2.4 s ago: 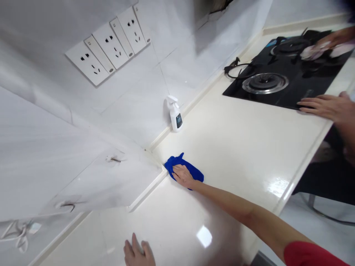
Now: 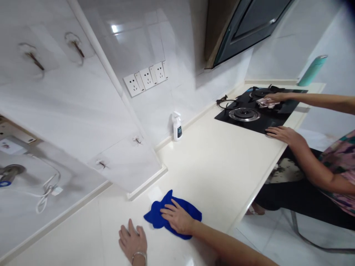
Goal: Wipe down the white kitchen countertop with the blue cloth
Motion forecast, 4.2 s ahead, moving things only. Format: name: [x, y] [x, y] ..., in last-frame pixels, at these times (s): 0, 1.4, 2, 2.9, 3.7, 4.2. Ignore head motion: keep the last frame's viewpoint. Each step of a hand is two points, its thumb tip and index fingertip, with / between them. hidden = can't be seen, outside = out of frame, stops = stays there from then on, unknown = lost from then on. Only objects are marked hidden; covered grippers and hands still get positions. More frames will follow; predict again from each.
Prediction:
blue cloth: [172, 214] [176, 209] [170, 188] [176, 180] [177, 172] [187, 174]
left hand: [137, 226]/[129, 221] [158, 222]/[160, 215] [177, 195]/[175, 184] [173, 171]/[172, 175] [173, 166]/[175, 169] [188, 171]/[188, 169]
right hand: [170, 221]/[162, 214] [191, 219]/[183, 214] [223, 212]/[212, 203] stops

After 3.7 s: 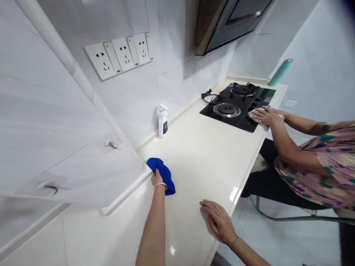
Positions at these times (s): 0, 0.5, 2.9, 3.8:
blue cloth: [162, 175] [175, 180] [181, 157] [169, 212]
left hand: [159, 168]/[160, 171] [177, 177]/[176, 173] [188, 162]/[186, 153] [178, 221]/[174, 204]

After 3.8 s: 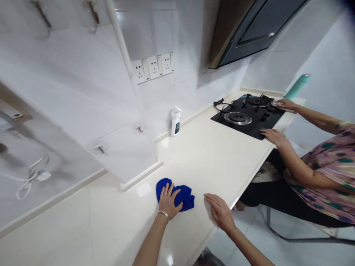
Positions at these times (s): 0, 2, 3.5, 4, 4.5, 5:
blue cloth: [175, 195] [105, 183] [155, 250] [179, 242] [194, 217] [208, 199]
left hand: [182, 203]/[180, 189] [115, 175]/[109, 175] [166, 255]/[157, 236] [191, 247]/[179, 228] [207, 225]/[196, 207] [222, 207]/[209, 190]

